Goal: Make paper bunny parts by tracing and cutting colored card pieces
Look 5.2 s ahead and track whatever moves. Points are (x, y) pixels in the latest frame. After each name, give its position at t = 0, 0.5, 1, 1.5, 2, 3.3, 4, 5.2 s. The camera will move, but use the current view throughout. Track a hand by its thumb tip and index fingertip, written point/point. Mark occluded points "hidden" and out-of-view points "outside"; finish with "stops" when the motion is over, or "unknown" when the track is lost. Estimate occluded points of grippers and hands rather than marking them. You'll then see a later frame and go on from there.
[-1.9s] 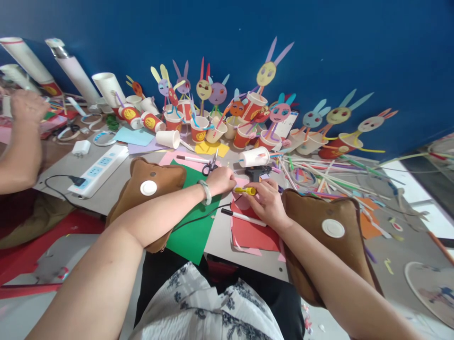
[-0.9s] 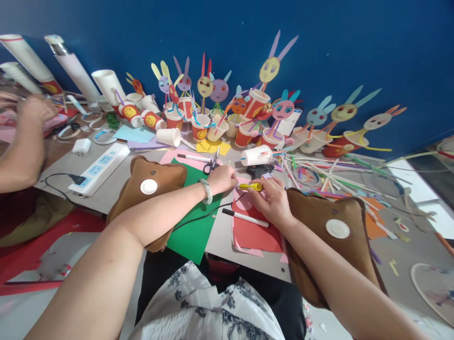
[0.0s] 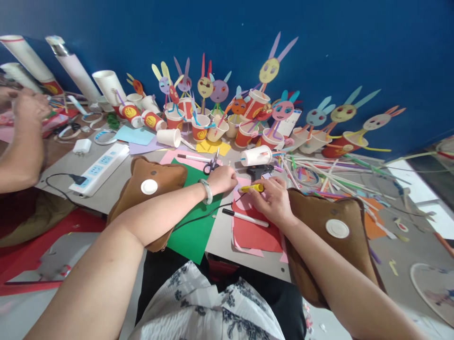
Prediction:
yellow glue pen: (253, 188) (255, 187) (256, 187) (256, 186) (286, 171) (291, 171) hidden hidden
left hand: (233, 182)/(233, 185) (232, 182)/(233, 186) (233, 182)/(234, 186) (232, 182)/(234, 186) (234, 180)/(233, 184) (239, 168)/(237, 172) (246, 169)/(241, 173) (248, 161)/(244, 165)
right hand: (249, 188)/(251, 187) (250, 186)/(252, 185) (252, 185)/(254, 187) (252, 185)/(254, 186) (290, 170)/(290, 171) (283, 175)/(286, 179) unknown

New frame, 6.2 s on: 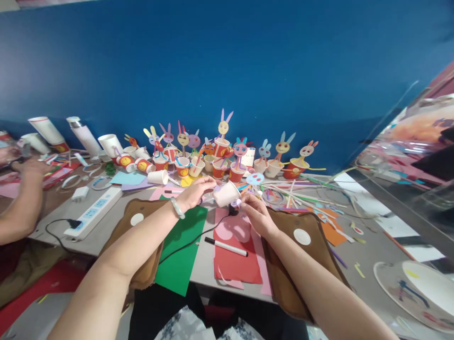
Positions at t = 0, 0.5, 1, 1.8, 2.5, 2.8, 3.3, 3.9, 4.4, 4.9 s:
white paper cup bunny with blue face: (227, 194) (217, 229) (219, 229) (224, 258) (223, 259) (223, 259) (223, 259) (223, 258) (223, 256) (222, 253)
purple paper bunny ear: (238, 202) (235, 206) (231, 210) (240, 201) (241, 204) (240, 205) (239, 205) (238, 206) (237, 203) (234, 199)
left hand: (219, 184)/(217, 187) (224, 201)/(219, 203) (228, 200)/(223, 203) (241, 228)/(239, 231) (239, 230)/(239, 233) (240, 229)/(239, 234) (240, 230)/(239, 233) (241, 230)/(238, 232) (239, 227)/(238, 230) (239, 222)/(235, 225)
right hand: (241, 203)/(241, 204) (235, 228)/(238, 230) (243, 218)/(246, 221) (240, 203)/(244, 205) (240, 206)/(244, 210) (240, 205)/(244, 211) (237, 207)/(242, 210) (235, 209)/(242, 208) (236, 207)/(240, 205) (238, 203)/(240, 198)

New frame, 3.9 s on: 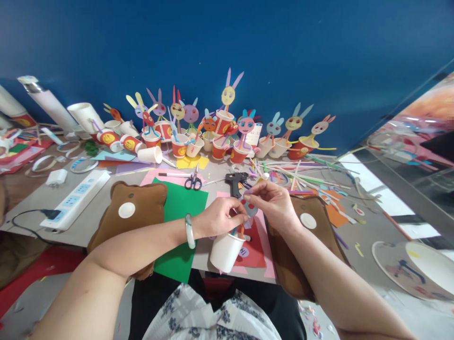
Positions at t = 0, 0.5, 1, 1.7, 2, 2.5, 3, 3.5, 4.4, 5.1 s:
white paper cup bunny with blue face: (228, 247) (228, 245) (227, 241) (224, 229) (226, 232) (232, 241) stops
purple paper bunny ear: (247, 192) (245, 188) (241, 183) (232, 175) (234, 176) (239, 182) stops
left hand: (249, 218)/(245, 220) (246, 215)/(245, 218) (246, 209)/(242, 212) (244, 196)/(237, 200) (243, 197)/(237, 202) (245, 207)/(243, 209) stops
right hand: (243, 196)/(250, 194) (244, 193)/(248, 190) (247, 188)/(248, 182) (237, 200)/(241, 206) (254, 185)/(258, 189) (251, 184)/(255, 189) (250, 186)/(254, 191) (249, 186)/(255, 191) (247, 188)/(257, 185) (243, 189)/(250, 196)

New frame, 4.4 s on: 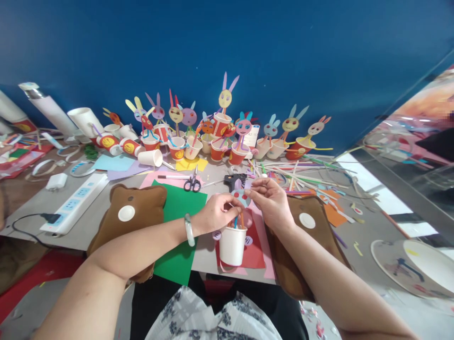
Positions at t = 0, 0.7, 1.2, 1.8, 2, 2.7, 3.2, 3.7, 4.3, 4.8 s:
right hand: (245, 189)/(255, 186) (241, 190)/(249, 197) stops

